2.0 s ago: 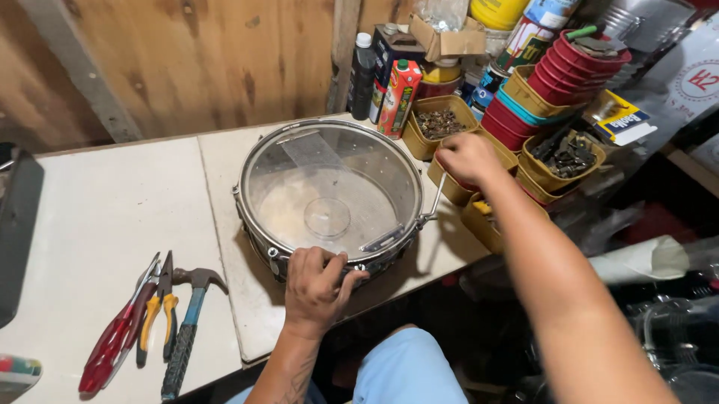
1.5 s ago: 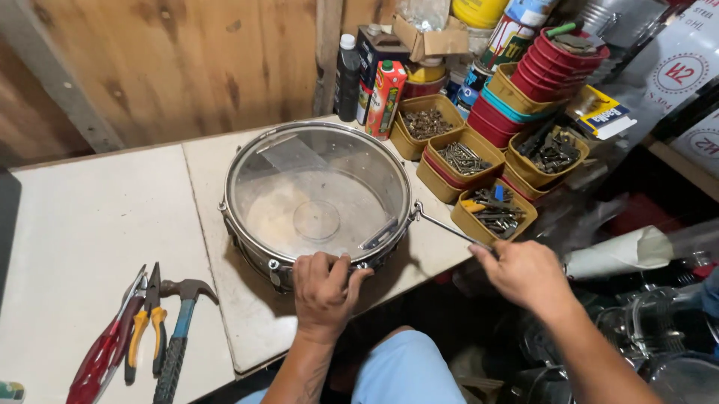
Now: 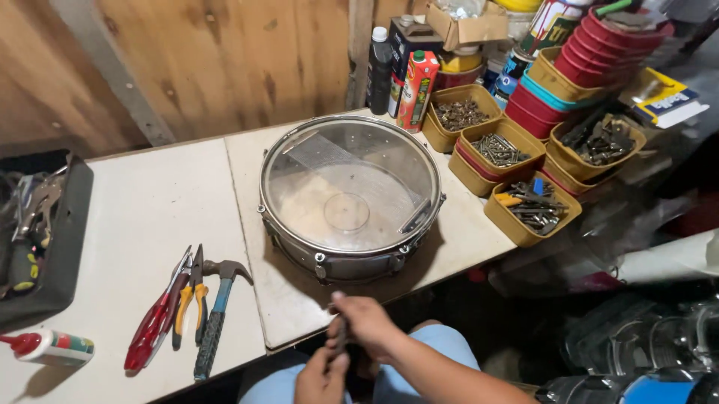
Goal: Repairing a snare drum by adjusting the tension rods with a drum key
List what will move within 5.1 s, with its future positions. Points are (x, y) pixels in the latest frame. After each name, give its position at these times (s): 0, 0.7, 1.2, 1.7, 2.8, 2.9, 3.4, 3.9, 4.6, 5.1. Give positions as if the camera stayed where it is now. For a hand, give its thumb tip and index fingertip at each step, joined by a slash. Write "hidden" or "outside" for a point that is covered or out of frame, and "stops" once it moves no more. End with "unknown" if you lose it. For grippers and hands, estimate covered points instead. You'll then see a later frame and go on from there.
long offset metal wrench: (340, 334) (256, 268) (253, 289) (251, 310) stops
small T-shaped drum key: (331, 307) (273, 262) (260, 263) stops
left hand: (344, 357)/(343, 346) (267, 250)/(258, 239) (305, 187)/(305, 181) (304, 188)/(304, 181) (304, 188)/(304, 182) (304, 189)/(304, 182) (305, 189)/(304, 180) (323, 189)/(307, 176) (307, 223)/(269, 207) (317, 220)/(302, 235)
right hand: (337, 293)/(330, 311) (407, 316)/(404, 310) (369, 180)/(382, 157) (337, 222)/(343, 192) (412, 161)/(412, 153) (411, 162)/(412, 154) (411, 169)/(413, 161) (396, 163)/(404, 135) (415, 161)/(429, 149) (444, 172)/(447, 171)

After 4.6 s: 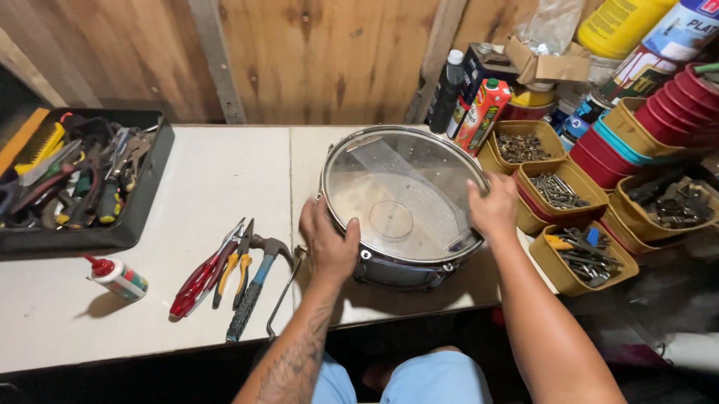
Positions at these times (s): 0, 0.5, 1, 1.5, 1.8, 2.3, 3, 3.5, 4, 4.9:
snare drum: (404, 206) (405, 208) (404, 175) (452, 178) (481, 257) (449, 256) (431, 227) (425, 209) stops
long offset metal wrench: (283, 295) (283, 295) (283, 295) (283, 295) (283, 295) (283, 295) (283, 295) (283, 281) (276, 282) (314, 286)
small T-shaped drum key: (301, 250) (301, 250) (301, 250) (301, 250) (301, 250) (301, 250) (301, 250) (301, 250) (330, 247) (345, 277)
left hand: (356, 222)/(324, 199) (367, 221)/(348, 232) (432, 174)/(404, 165) (433, 260)/(417, 250) (459, 333)/(437, 340) (423, 346)/(410, 360) (387, 315)/(379, 326) (289, 271)/(290, 263) (319, 256)/(314, 251) (335, 287)/(325, 284)
right hand: (470, 186)/(485, 177) (493, 203)/(497, 203) (454, 270)/(445, 272) (603, 277)/(604, 255) (594, 299)/(619, 262) (548, 336)/(536, 344) (495, 271)/(492, 290) (500, 278)/(486, 278) (463, 340)/(460, 336) (388, 354)/(386, 346)

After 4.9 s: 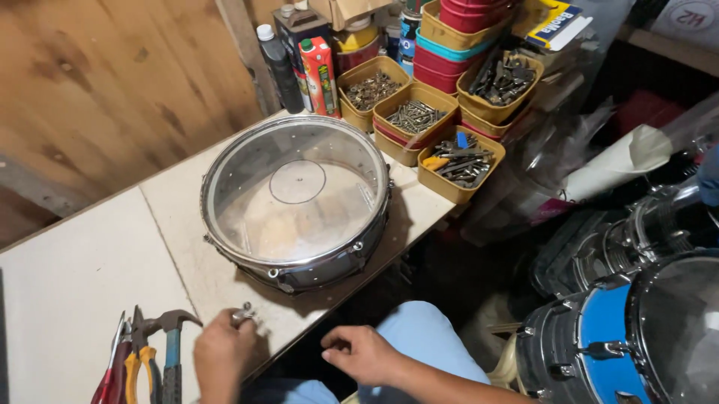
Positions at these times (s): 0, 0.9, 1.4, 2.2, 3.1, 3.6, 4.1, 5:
long offset metal wrench: (230, 331) (307, 351) (302, 352) (264, 220) (263, 216) (301, 205) (341, 149) (415, 147)
small T-shaped drum key: (246, 311) (337, 338) (327, 333) (394, 185) (377, 176) (362, 182) (374, 177) (389, 171)
left hand: (249, 322)/(242, 322) (309, 351)/(314, 346) (308, 349)/(309, 335) (315, 208)/(323, 193) (313, 211)/(322, 196) (293, 207)/(294, 198) (295, 198)/(272, 186) (307, 198)/(287, 188)
right hand: (326, 353)/(323, 345) (343, 342)/(341, 332) (336, 334)/(335, 324) (405, 184)/(400, 174) (391, 179)/(386, 174) (311, 206)/(296, 186) (359, 165)/(352, 156) (423, 139)/(415, 138)

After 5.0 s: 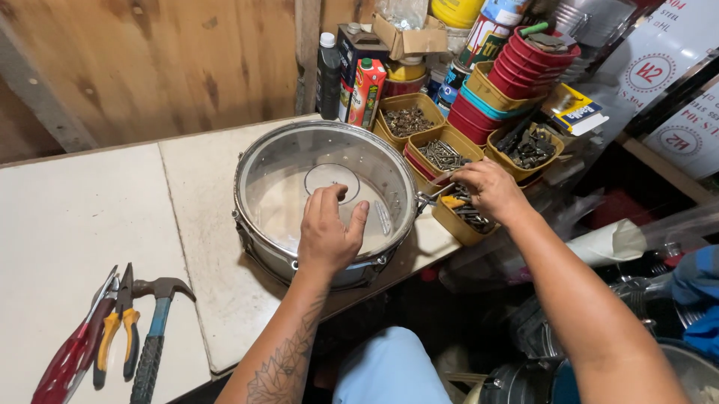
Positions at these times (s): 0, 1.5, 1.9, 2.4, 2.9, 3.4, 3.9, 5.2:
snare drum: (326, 202) (320, 207) (300, 211) (297, 213) (299, 211) (301, 210) (303, 217) (309, 196)
long offset metal wrench: (453, 184) (454, 198) (442, 202) (373, 235) (402, 165) (450, 200) (443, 200) (449, 202)
small T-shaped drum key: (426, 200) (421, 205) (405, 198) (403, 199) (401, 201) (408, 202) (405, 189) (405, 202)
left hand: (363, 203)/(345, 189) (358, 264)/(336, 277) (355, 265)/(335, 281) (350, 268)/(336, 284) (351, 267)/(333, 282) (353, 264)/(336, 279) (375, 265)/(362, 269) (337, 258)/(321, 247)
right hand: (460, 179)/(451, 177) (459, 198)/(468, 185) (478, 222)/(461, 191) (364, 255)/(349, 249) (382, 112)/(378, 110) (486, 192)/(490, 185) (403, 191)/(425, 197) (403, 209)/(421, 210)

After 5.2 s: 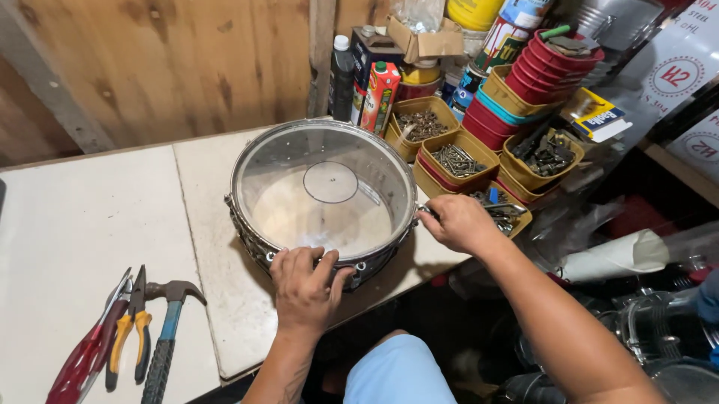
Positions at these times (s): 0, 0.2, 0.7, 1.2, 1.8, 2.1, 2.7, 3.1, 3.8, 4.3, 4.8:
snare drum: (324, 202) (324, 201) (323, 203) (321, 208) (313, 210) (308, 213) (312, 210) (311, 217) (309, 215) (312, 210) (313, 210)
long offset metal wrench: (466, 210) (465, 212) (455, 212) (455, 206) (412, 250) (369, 198) (460, 208) (453, 223) (446, 199) (431, 242) (431, 243)
small T-shaped drum key: (421, 210) (421, 212) (419, 211) (422, 215) (415, 220) (412, 220) (423, 215) (421, 214) (419, 185) (394, 232) (393, 233)
left hand: (352, 266)/(335, 255) (353, 266)/(336, 254) (353, 267)/(336, 255) (353, 272)/(330, 259) (354, 273)/(330, 268) (354, 278)/(332, 274) (359, 273)/(336, 271) (363, 274)/(339, 277) (374, 271)/(352, 265) (375, 270)/(364, 246) (377, 275)/(365, 247)
right hand: (419, 216)/(437, 217) (419, 216)/(437, 218) (416, 218)/(426, 216) (452, 223)/(454, 203) (410, 298)/(389, 286) (340, 205)/(321, 176) (483, 195)/(500, 210) (446, 225)/(472, 235) (419, 202)/(428, 202) (397, 240)/(406, 238) (396, 241)/(403, 238)

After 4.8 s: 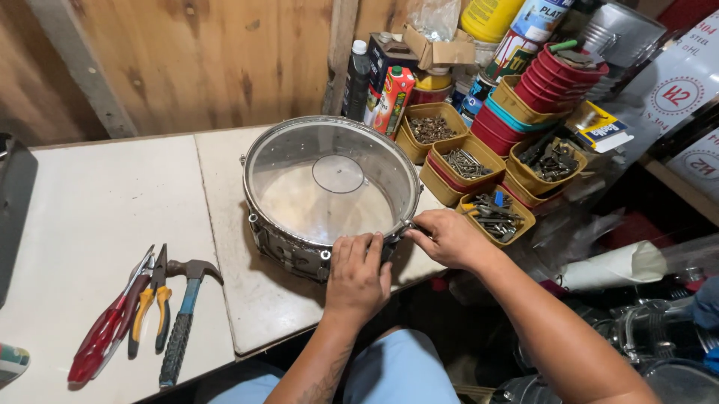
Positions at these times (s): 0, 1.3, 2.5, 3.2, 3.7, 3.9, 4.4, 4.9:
long offset metal wrench: (440, 236) (459, 227) (461, 202) (455, 224) (471, 217) (486, 207) (464, 224) (444, 219)
small T-shaped drum key: (404, 224) (421, 218) (424, 220) (428, 208) (430, 198) (427, 190) (406, 222) (389, 230)
left hand: (390, 262)/(379, 235) (359, 266)/(336, 251) (361, 258)/(342, 249) (383, 264)/(366, 254) (341, 266)/(327, 252) (350, 262)/(333, 249) (361, 250)/(342, 239) (360, 251)/(341, 240)
right hand: (407, 232)/(414, 231) (482, 249)/(472, 223) (481, 174)/(482, 175) (431, 220)/(446, 218) (428, 197)/(446, 210) (432, 189)/(441, 196) (408, 230)/(414, 222) (392, 240)/(391, 231)

